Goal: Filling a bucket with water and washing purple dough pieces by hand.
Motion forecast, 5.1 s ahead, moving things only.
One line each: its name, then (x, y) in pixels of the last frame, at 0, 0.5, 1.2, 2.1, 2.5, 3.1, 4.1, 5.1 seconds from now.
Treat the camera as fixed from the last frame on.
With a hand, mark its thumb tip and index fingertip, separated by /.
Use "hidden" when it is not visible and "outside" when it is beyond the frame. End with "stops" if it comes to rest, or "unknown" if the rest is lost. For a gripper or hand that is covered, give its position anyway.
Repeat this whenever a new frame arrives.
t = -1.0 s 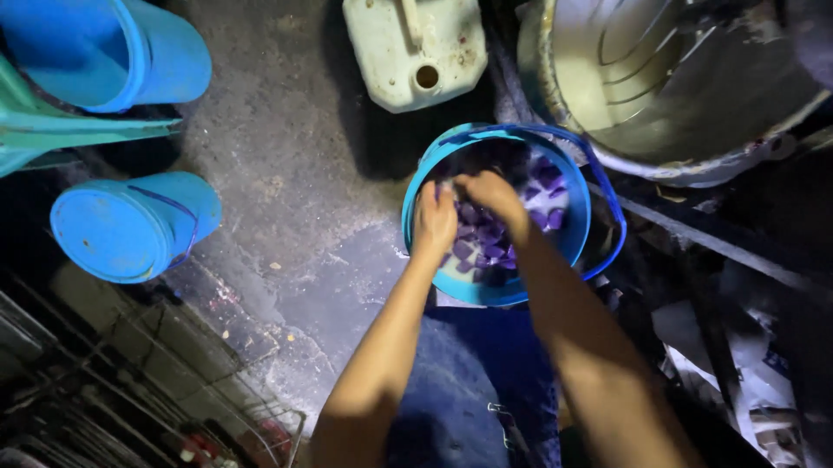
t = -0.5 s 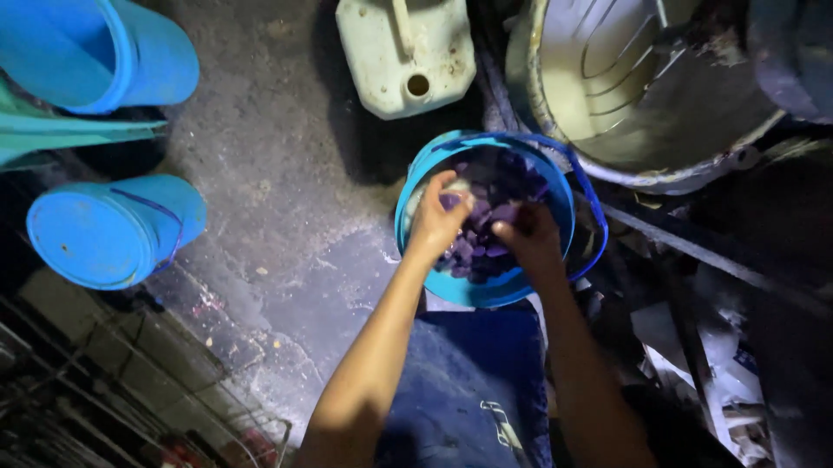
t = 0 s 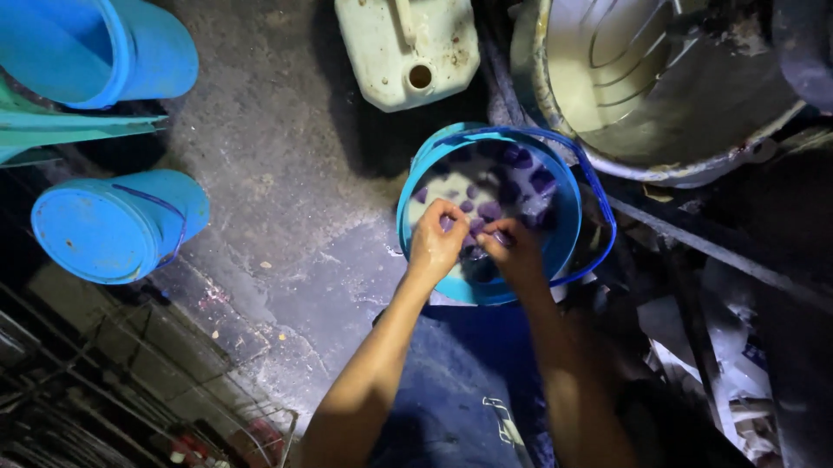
left hand: (468, 222)/(464, 216) (467, 234)/(456, 208) (463, 184)/(449, 184) (474, 233)/(476, 222) (447, 219)/(450, 211) (482, 231)/(475, 209) (451, 258)/(444, 229) (471, 205)/(457, 187)
right hand: (474, 240)/(485, 227) (486, 232)/(500, 227) (490, 209)/(504, 179) (484, 244)/(492, 239) (463, 238)/(486, 202) (466, 243)/(477, 221) (455, 207)/(472, 200) (518, 214)/(524, 212)

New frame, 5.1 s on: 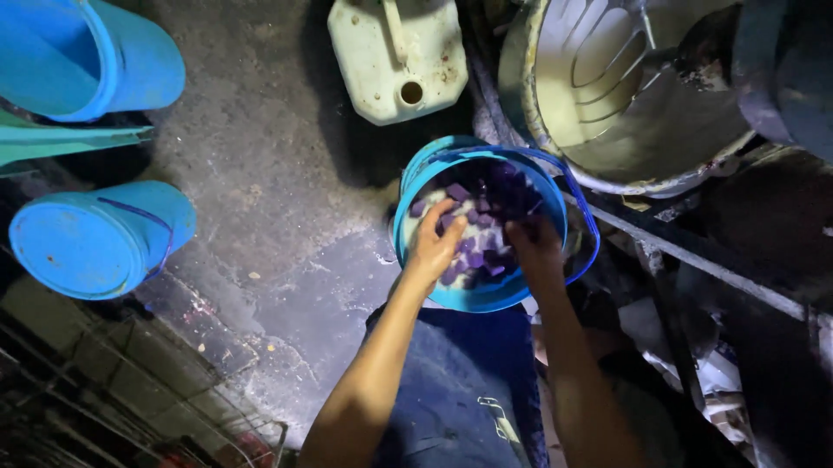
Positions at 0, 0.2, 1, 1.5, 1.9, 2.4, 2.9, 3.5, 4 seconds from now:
purple dough pieces: (476, 234) (474, 235) (456, 239) (468, 230) (472, 235) (456, 243) (452, 237) (455, 259) (456, 269)
left hand: (465, 219)/(451, 201) (450, 228)/(445, 216) (455, 178)/(447, 188) (462, 202)/(451, 191) (454, 215)/(436, 196) (449, 179)/(435, 198) (453, 202)/(448, 202) (464, 223)/(459, 221) (461, 224)/(464, 246)
right hand: (508, 227)/(514, 224) (505, 239)/(510, 229) (490, 219)/(480, 218) (498, 234)/(496, 217) (500, 221)/(505, 201) (469, 201)/(465, 196) (451, 243)/(452, 202) (467, 226)/(458, 210) (467, 226)/(469, 216)

